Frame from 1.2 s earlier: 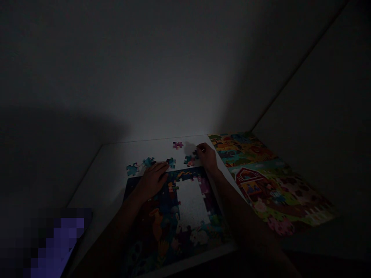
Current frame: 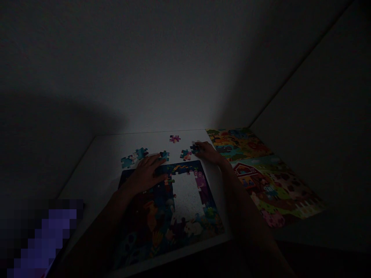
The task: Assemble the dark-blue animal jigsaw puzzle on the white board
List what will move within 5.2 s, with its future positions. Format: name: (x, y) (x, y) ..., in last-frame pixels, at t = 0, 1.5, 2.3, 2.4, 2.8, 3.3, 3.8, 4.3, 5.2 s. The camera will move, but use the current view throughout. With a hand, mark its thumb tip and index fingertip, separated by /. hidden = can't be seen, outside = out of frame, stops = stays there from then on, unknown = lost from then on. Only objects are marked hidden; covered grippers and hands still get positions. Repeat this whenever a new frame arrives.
dark blue puzzle piece: (195, 148) (195, 149) (194, 149) (192, 152) (180, 172) (177, 178) stops
left hand: (167, 175)/(165, 161) (128, 154)/(130, 149) (131, 156)/(134, 152) (133, 157)/(135, 154) (161, 170)/(164, 164) (171, 188)/(174, 171) (171, 188)/(174, 171) (174, 188)/(174, 176) (176, 190)/(178, 176)
right hand: (196, 154)/(194, 144) (196, 154)/(198, 147) (196, 150)/(199, 148) (194, 153)/(196, 149) (184, 176)/(180, 170) (180, 178)/(175, 172) (177, 180)/(173, 173) (176, 179)/(173, 174) (194, 157)/(193, 157)

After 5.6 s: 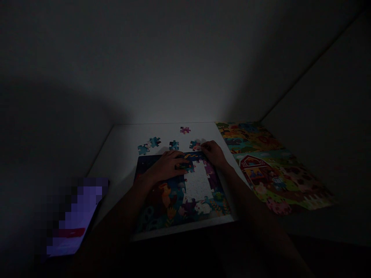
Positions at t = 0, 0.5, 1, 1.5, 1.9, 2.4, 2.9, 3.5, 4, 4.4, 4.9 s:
teal and navy puzzle piece: (174, 145) (174, 145) (174, 145) (174, 145) (174, 145) (174, 145) (174, 145) (175, 144) (188, 160) (187, 174) (188, 176)
left hand: (186, 172)/(189, 164) (186, 172)/(188, 163) (187, 173)/(189, 162) (180, 164)/(185, 159) (166, 151)/(174, 150) (148, 146)/(149, 138) (172, 156)/(173, 147) (171, 153)/(174, 145) (172, 157)/(175, 156) (178, 171)/(181, 171) (185, 197)/(187, 186)
right hand: (201, 147)/(201, 147) (201, 148)/(200, 147) (201, 144)/(199, 142) (197, 144)/(197, 142) (196, 146)/(196, 142) (196, 146)/(196, 143) (180, 146)/(179, 142) (177, 148)/(178, 142) (191, 160)/(194, 156) (192, 174)/(191, 170) (192, 175)/(189, 172)

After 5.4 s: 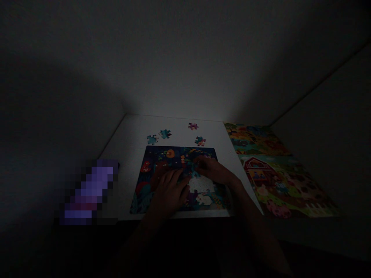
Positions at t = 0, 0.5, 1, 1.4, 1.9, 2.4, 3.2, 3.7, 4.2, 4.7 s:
left hand: (187, 186)/(190, 177) (187, 187)/(190, 177) (188, 187)/(190, 177) (190, 189)/(194, 181) (190, 189)/(195, 179) (191, 197)/(194, 181) (159, 202)/(161, 180) (162, 203)/(162, 179) (158, 197)/(163, 179) (162, 202)/(163, 179)
right hand: (197, 169)/(193, 165) (197, 164)/(194, 163) (196, 164)/(193, 166) (196, 164)/(193, 165) (195, 164)/(194, 165) (194, 168)/(194, 165) (195, 161)/(193, 161) (206, 139)/(206, 140) (205, 136)/(204, 138) (191, 138)/(190, 137)

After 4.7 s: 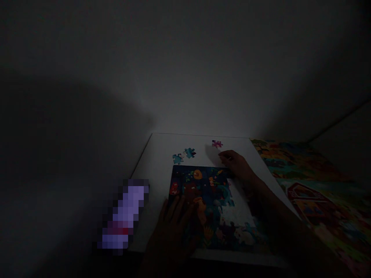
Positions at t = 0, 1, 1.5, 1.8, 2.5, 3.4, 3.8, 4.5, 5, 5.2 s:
light teal puzzle piece: (178, 159) (181, 154) (186, 156) (198, 159) (227, 176) (229, 198) (229, 206) (232, 212) (229, 210) (228, 209)
left hand: (194, 233)/(195, 205) (195, 233)/(195, 206) (194, 233)/(195, 207) (194, 233)/(195, 207) (193, 233)/(194, 208) (239, 253)/(241, 238) (240, 253)/(242, 239) (240, 252)/(241, 238) (242, 255)/(242, 237) (239, 243)/(237, 224)
right hand: (220, 158)/(218, 156) (180, 159)/(179, 148) (188, 153)/(189, 153) (202, 161)/(205, 160) (233, 183)/(232, 174) (233, 204)/(223, 192) (234, 210)/(229, 201) (235, 211)/(233, 205) stops

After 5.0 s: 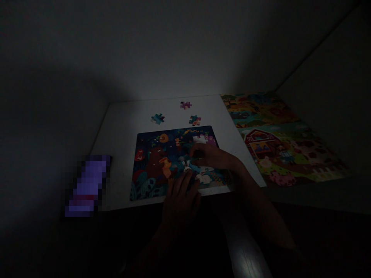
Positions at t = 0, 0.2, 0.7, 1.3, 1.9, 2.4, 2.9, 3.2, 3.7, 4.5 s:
teal puzzle piece with dark tabs: (158, 119) (158, 119) (158, 119) (158, 119) (158, 119) (158, 120) (157, 121) (155, 119) (157, 117) (165, 122)
left hand: (197, 193)/(199, 181) (196, 185)/(195, 172) (196, 171)/(195, 158) (195, 171)/(197, 161) (178, 133)/(177, 125) (159, 125)/(154, 117) (158, 126)/(156, 116) (158, 126)/(153, 110) (160, 122)/(158, 111) (161, 121)/(165, 118)
right hand: (193, 163)/(191, 160) (193, 162)/(191, 160) (203, 141)/(197, 139) (198, 138)/(196, 133) (199, 125)/(197, 125) (197, 117)/(196, 116) (197, 118)/(196, 117) (197, 117)/(195, 116) (199, 116)/(197, 114) (202, 116)/(199, 113)

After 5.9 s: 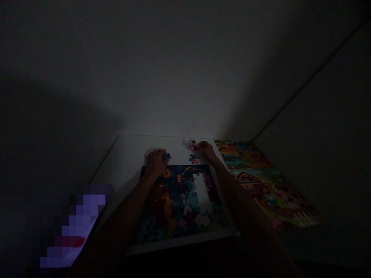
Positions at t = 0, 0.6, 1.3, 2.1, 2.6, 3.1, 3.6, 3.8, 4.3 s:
pink puzzle piece: (193, 145) (199, 174) (199, 177) (198, 178) stops
left hand: (165, 157)/(166, 151) (167, 158)/(169, 151) (190, 178)/(194, 175) (195, 180)/(196, 176) (198, 184)/(196, 174) stops
right hand: (195, 146)/(199, 146) (200, 171)/(200, 169) (202, 173)/(198, 172) (201, 174)/(197, 175) (201, 174)/(197, 174) stops

